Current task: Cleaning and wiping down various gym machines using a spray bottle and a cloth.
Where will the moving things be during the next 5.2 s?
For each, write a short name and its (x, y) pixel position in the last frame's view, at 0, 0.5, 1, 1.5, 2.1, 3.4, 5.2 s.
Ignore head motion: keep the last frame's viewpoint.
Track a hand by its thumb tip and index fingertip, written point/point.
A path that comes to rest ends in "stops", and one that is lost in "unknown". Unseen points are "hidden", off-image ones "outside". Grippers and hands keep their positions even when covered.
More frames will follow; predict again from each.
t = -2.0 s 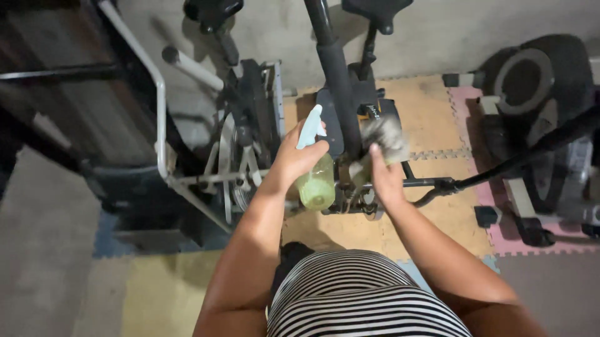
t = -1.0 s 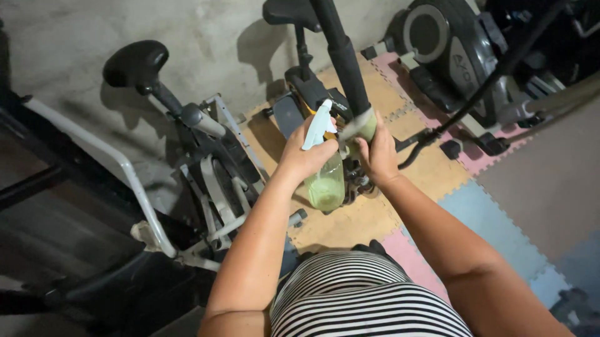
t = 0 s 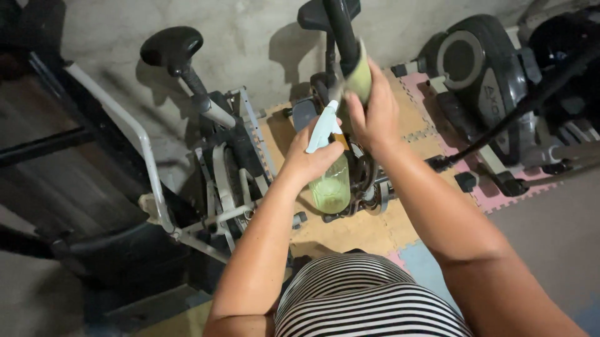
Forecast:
green spray bottle with pale blue trigger: (328, 170) (336, 169) (341, 169) (342, 170) (345, 169) (297, 112) (331, 75)
green and gray cleaning cloth: (355, 80) (344, 76) (331, 55) (354, 119) (333, 71) hidden outside
left hand: (338, 146)/(334, 123) (339, 142)/(331, 121) (344, 142)/(335, 122) (345, 143)/(334, 124) (344, 143)/(333, 127) (311, 77)/(309, 44) (339, 35)/(323, 0)
right hand: (352, 94)/(369, 64) (350, 79)/(350, 59) (341, 34)/(329, 45) (347, 131)/(345, 111) (325, 87)/(332, 65) unknown

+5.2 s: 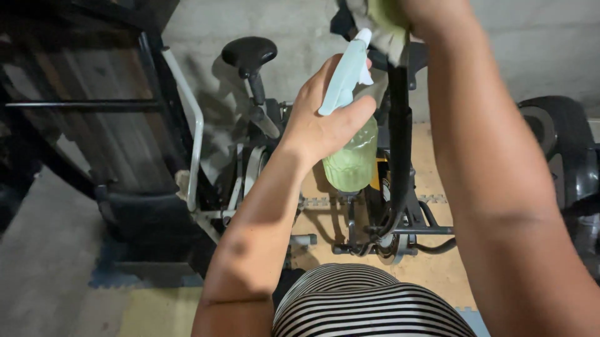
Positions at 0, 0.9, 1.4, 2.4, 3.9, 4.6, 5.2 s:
green spray bottle with pale blue trigger: (350, 131) (321, 126) (311, 118) (314, 112) (327, 117) (349, 125) (339, 176)
green and gray cleaning cloth: (382, 23) outside outside hidden outside outside (370, 23)
left hand: (366, 99)/(362, 63) (330, 91)/(325, 59) (319, 83)/(316, 50) (316, 71)/(303, 38) (342, 79)/(321, 48) (357, 80)/(348, 47) (368, 140)/(367, 117)
right hand: outside/(387, 2) outside outside unknown

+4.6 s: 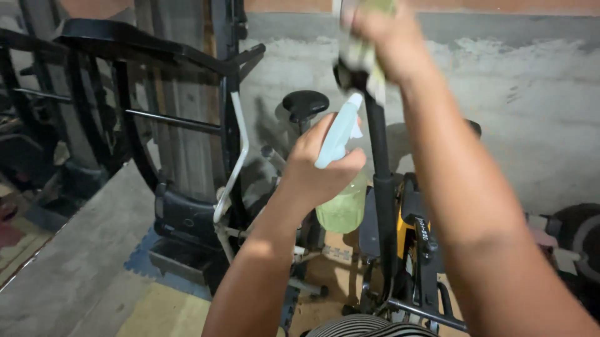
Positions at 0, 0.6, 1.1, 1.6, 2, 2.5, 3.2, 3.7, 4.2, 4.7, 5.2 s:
green spray bottle with pale blue trigger: (341, 180) (325, 221) (326, 234) (365, 259) (363, 259) (349, 288) (276, 261) (255, 246) (254, 242) (253, 244) (258, 248)
green and gray cleaning cloth: (363, 42) (383, 103) (399, 98) (433, 225) (424, 207) (412, 274) (314, 225) (302, 228) (300, 238) (298, 246) (297, 251)
left hand: (353, 146)/(353, 119) (355, 197)/(360, 177) (348, 210)/(353, 194) (388, 240)/(392, 216) (379, 241)/(383, 220) (367, 269)/(368, 253) (287, 242)/(286, 231) (270, 233)/(273, 222) (270, 231)/(279, 221) (270, 234)/(277, 227) (276, 240)/(283, 231)
right hand: (352, 20)/(356, 21) (371, 127)/(405, 75) (384, 104)/(397, 86) (413, 227)/(444, 209) (401, 215)/(430, 199) (402, 275)/(419, 266) (316, 221)/(324, 217) (299, 229)/(307, 223) (292, 232)/(306, 231) (292, 241)/(302, 239) (291, 253)/(303, 244)

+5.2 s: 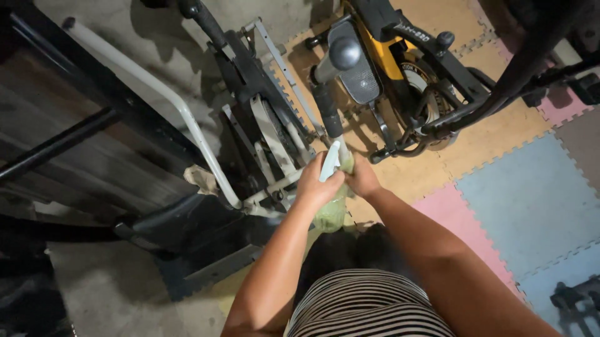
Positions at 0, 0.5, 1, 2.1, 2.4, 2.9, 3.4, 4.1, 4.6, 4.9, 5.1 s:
green spray bottle with pale blue trigger: (330, 195) (312, 186) (316, 181) (334, 164) (336, 164) (322, 150) (289, 133) (283, 141) (273, 151) (282, 140) (286, 137)
green and gray cleaning cloth: (345, 161) (314, 111) (310, 109) (315, 110) (289, 78) (344, 134) (309, 58) (321, 124) (317, 120) (331, 64) (313, 38)
left hand: (340, 171)/(333, 157) (315, 160)/(305, 145) (314, 153)/(302, 140) (322, 138)/(307, 131) (323, 138)/(308, 135) (314, 122)/(296, 108) (308, 107)/(313, 82) (292, 124)/(293, 99) (280, 124)/(279, 105) (289, 112)/(287, 91) (295, 106)/(291, 87)
right hand: (342, 168)/(344, 151) (315, 127)/(333, 95) (308, 128)/(310, 110) (308, 120)/(306, 112) (282, 86)/(279, 60) (344, 142)/(338, 128) (301, 100)/(304, 74) (311, 128)/(314, 107) (312, 126)/(325, 98) (313, 79)/(315, 59) (300, 54)/(305, 29)

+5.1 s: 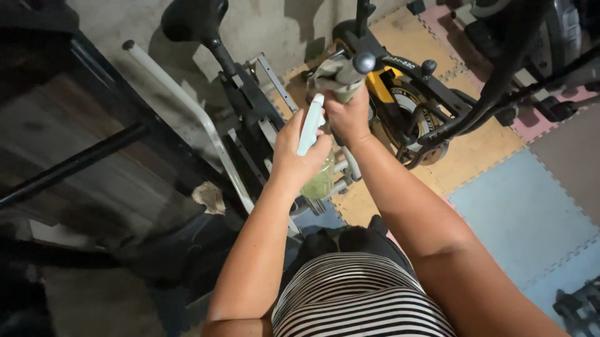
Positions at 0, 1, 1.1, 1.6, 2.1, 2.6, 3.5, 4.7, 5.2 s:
green spray bottle with pale blue trigger: (317, 159) (273, 173) (273, 188) (296, 239) (295, 235) (291, 243) (281, 226) (276, 218) (288, 223)
green and gray cleaning cloth: (336, 80) (277, 98) (269, 101) (318, 130) (284, 152) (265, 164) (275, 154) (230, 119) (266, 157)
left hand: (325, 133)/(320, 118) (271, 149)/(256, 132) (269, 162)/(255, 149) (290, 213)/(278, 207) (288, 212)/(279, 202) (283, 218)/(274, 212) (275, 204)/(265, 193) (270, 198)/(260, 185) (283, 204)/(273, 192)

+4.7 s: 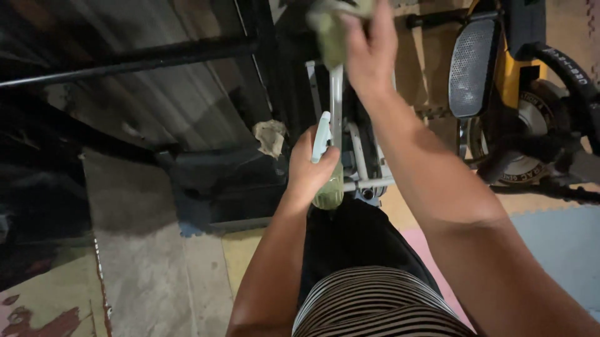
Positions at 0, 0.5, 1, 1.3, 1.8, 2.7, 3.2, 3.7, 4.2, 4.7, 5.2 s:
green spray bottle with pale blue trigger: (327, 171) (336, 182) (356, 215) (363, 208) (359, 215) (355, 228) (348, 223) (364, 219) (362, 218) (358, 203) (360, 201)
green and gray cleaning cloth: (336, 30) (340, 94) (361, 146) (355, 116) (353, 134) (350, 117) (355, 157) (396, 159) (400, 148) (359, 100) (361, 123)
left hand: (332, 147)/(327, 128) (341, 161)/(335, 141) (368, 196)/(365, 177) (372, 189)/(363, 169) (362, 192)/(354, 176) (361, 208)/(354, 203) (351, 204)/(347, 199) (371, 202)/(363, 194) (368, 198)/(361, 187) (364, 180)/(358, 169) (370, 178)/(362, 169)
right hand: (347, 20)/outside (340, 91)/(346, 85) (370, 165)/(369, 148) (351, 139)/(352, 120) (353, 158)/(352, 137) (356, 143)/(349, 123) (357, 184)/(344, 166) (409, 180)/(400, 164) (407, 168)/(402, 151) (368, 127)/(364, 101) (382, 147)/(376, 138)

